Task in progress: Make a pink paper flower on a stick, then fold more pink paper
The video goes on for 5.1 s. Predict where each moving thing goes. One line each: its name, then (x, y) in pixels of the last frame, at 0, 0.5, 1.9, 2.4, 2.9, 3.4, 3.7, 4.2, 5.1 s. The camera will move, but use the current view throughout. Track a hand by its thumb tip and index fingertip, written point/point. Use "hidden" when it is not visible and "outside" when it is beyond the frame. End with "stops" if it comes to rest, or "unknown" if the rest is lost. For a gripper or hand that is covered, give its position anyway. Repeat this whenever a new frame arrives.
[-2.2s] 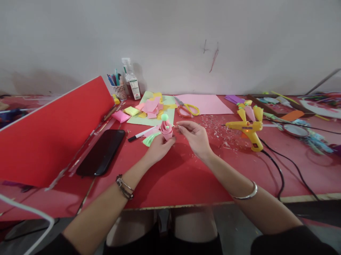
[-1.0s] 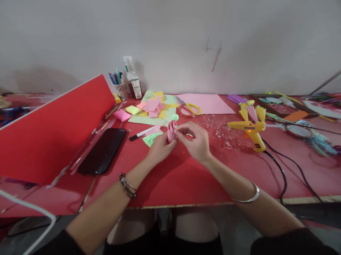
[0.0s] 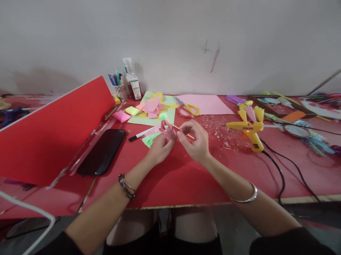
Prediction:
pink paper cone flower with green ball: (167, 130) (170, 143) (175, 135) stops
thin wooden stick: (181, 131) hidden (175, 126) stops
small bag of green clay: (149, 141) (149, 141) (158, 138) (163, 133) (167, 135) (162, 132) (156, 126) stops
left hand: (175, 136)/(175, 143) (173, 140)/(177, 133) (161, 141)/(158, 133) (165, 135)/(166, 132) (166, 138)/(169, 135) (164, 134)/(165, 131) (158, 128)/(158, 124) (157, 128)/(156, 123) (159, 129)/(157, 126)
right hand: (179, 132)/(180, 133) (166, 149)/(160, 132) (181, 140)/(184, 142) (176, 132)/(173, 131) (172, 137)/(168, 136) (180, 126)/(179, 127) (179, 127)/(181, 130) (184, 123)/(182, 126) (186, 122)/(183, 126)

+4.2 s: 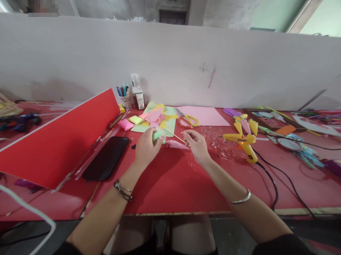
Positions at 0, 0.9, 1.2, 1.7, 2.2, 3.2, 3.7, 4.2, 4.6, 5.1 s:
right hand: (184, 133)/(182, 136) (185, 132)/(183, 136) (184, 133)/(183, 135) (184, 133)/(182, 136) (188, 131)/(185, 138) (182, 135)/(181, 135) (184, 133)/(183, 133) (184, 133)/(184, 135) (187, 132)/(183, 133) (171, 149)/(168, 142)

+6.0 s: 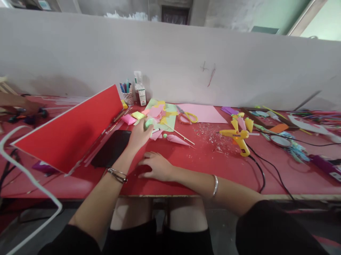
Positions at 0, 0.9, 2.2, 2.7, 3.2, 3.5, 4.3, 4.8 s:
small bag of green clay: (150, 123) (142, 138) (138, 144) stops
left hand: (151, 125)/(150, 126) (142, 142)/(139, 142) (143, 130)/(144, 126) (167, 139)/(166, 140) (173, 142)/(173, 147) stops
right hand: (136, 178)/(135, 167) (135, 178)/(134, 178) (156, 154)/(150, 157) (178, 129)/(181, 127) (183, 128)/(186, 126) stops

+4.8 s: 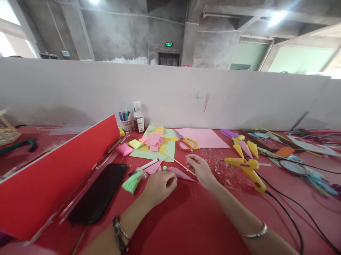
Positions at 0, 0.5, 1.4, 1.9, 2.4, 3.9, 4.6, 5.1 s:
pink paper cone flower with green ball: (179, 174) (179, 174) (168, 169) (167, 172) (169, 176) (171, 177) (168, 172) (171, 177)
left hand: (173, 179)/(172, 187) (172, 178)/(172, 187) (176, 171)/(176, 172) (170, 168)/(169, 166) (174, 173)/(172, 168) (181, 177)/(177, 169) (174, 171)/(170, 156) (175, 178)/(171, 159)
right hand: (186, 160)/(186, 159) (178, 167)/(177, 168) (169, 177)/(166, 171) (181, 164)/(179, 162) (182, 163)/(179, 159) (176, 170)/(175, 170) (181, 167)/(180, 162) (173, 184)/(168, 172)

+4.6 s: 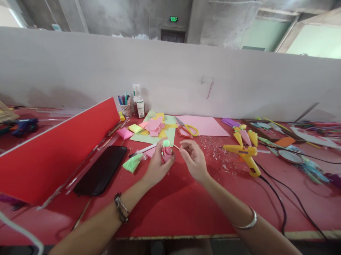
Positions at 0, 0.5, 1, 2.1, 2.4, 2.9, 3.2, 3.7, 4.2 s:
pink paper cone flower with green ball: (167, 154) (170, 159) (171, 164) (171, 159) (178, 150) outside (273, 136) (251, 136) (251, 137)
left hand: (173, 154)/(170, 140) (174, 160)/(171, 142) (180, 167)/(173, 145) (180, 161)/(176, 147) (180, 165)/(170, 139) (181, 174)/(183, 154) (180, 175)/(183, 157) stops
right hand: (180, 150)/(180, 145) (172, 165)/(168, 155) (168, 164)/(164, 162) (175, 177)/(174, 177) (176, 164)/(176, 164) (331, 131)/(328, 140) (268, 142)/(271, 153) (251, 144)/(255, 151) (272, 136)/(280, 145)

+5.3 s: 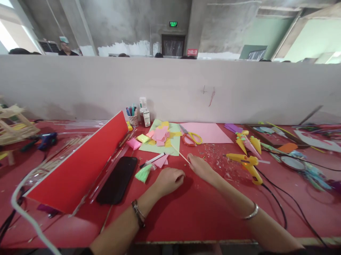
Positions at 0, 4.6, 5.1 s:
left hand: (180, 178)/(182, 182) (186, 185)/(186, 189) (186, 185)/(185, 188)
right hand: (191, 163)/(188, 163) (216, 131)/(217, 130) unknown

